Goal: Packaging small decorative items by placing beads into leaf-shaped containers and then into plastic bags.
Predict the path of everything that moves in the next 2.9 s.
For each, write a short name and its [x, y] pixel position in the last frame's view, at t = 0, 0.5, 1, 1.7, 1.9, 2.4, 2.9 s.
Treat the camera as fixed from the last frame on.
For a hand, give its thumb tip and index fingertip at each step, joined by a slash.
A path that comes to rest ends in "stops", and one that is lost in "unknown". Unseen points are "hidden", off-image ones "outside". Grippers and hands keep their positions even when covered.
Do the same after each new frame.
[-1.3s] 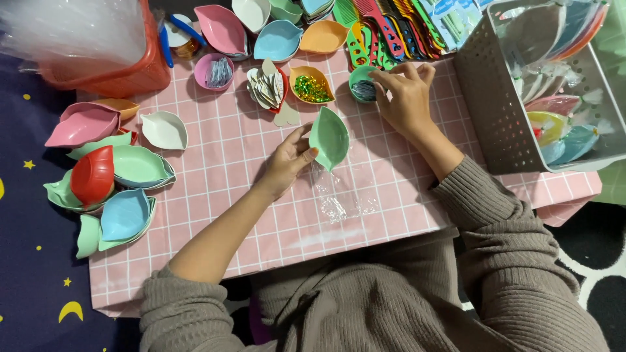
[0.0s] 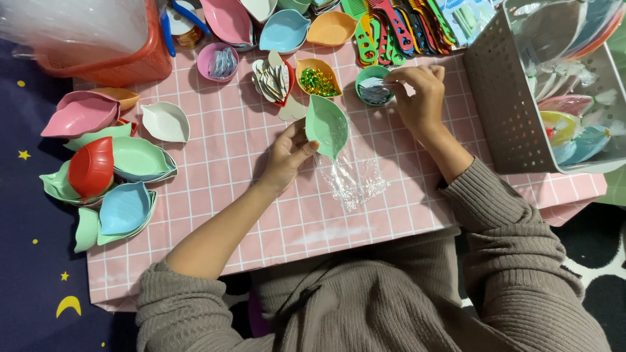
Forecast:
green leaf-shaped dish in clear plastic bag: [328, 130] [329, 132] [329, 132] [332, 134] [334, 137] [336, 145] [335, 145]
small white paper label: hidden hidden hidden [381, 83] [370, 90] [329, 126] [332, 138]
left hand: [316, 145]/[312, 119] [318, 146]/[315, 121] [318, 146]/[315, 120] [324, 148]/[317, 118] stops
right hand: [388, 78]/[387, 81] [392, 77]/[386, 76] [399, 76]/[389, 78] [384, 86]/[387, 80] [371, 88]/[379, 74] [328, 110]/[328, 117] [323, 120]/[323, 121]

